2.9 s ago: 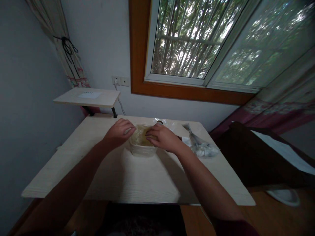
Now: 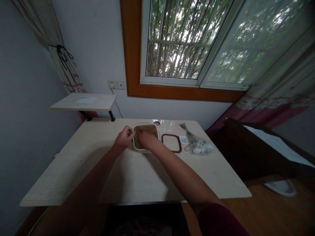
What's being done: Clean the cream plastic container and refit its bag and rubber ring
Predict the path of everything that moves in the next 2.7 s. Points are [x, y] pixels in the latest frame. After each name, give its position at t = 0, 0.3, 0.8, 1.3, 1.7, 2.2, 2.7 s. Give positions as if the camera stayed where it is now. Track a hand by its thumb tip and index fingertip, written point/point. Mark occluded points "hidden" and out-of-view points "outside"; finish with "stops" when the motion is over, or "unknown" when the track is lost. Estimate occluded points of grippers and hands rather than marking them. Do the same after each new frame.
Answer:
cream plastic container: [146, 138] [147, 138] [151, 142] [151, 140] [151, 140] [146, 139] [139, 138]
clear plastic liner bag: [146, 136] [147, 136] [150, 140] [151, 139] [150, 138] [146, 138] [139, 137]
left hand: [135, 132]/[131, 133] [136, 133]/[132, 135] [139, 138]/[136, 139] [140, 138]/[136, 139] [140, 137]/[136, 138] [136, 136]/[132, 136] [129, 132]/[125, 132]
right hand: [139, 139]/[138, 135] [138, 147]/[142, 151] unknown

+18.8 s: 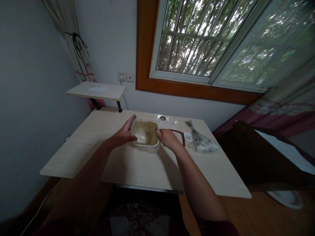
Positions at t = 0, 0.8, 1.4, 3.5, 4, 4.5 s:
left hand: [137, 138]/[135, 115] [135, 141]/[131, 129] [135, 143]/[135, 140] [127, 141]/[128, 125] [136, 144]/[130, 117] [133, 150]/[138, 130]
right hand: [156, 130]/[157, 136] [160, 127]/[159, 132] [154, 144]/[156, 140] [154, 147]/[157, 127] [148, 144]/[158, 117] [147, 150]/[143, 133]

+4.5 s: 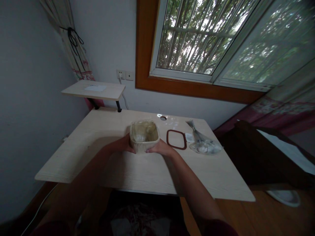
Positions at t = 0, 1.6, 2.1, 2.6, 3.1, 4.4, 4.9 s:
cream plastic container: [145, 136] [145, 139] [145, 139] [146, 136] [146, 139] [152, 140] [153, 141]
clear plastic liner bag: [145, 134] [145, 136] [145, 137] [146, 136] [146, 139] [152, 139] [154, 140]
left hand: [133, 153]/[138, 131] [129, 124]/[131, 126] [135, 131]/[130, 137] [135, 137]/[131, 139] [136, 142]/[132, 143] [141, 133]/[138, 133] [142, 135]/[139, 135]

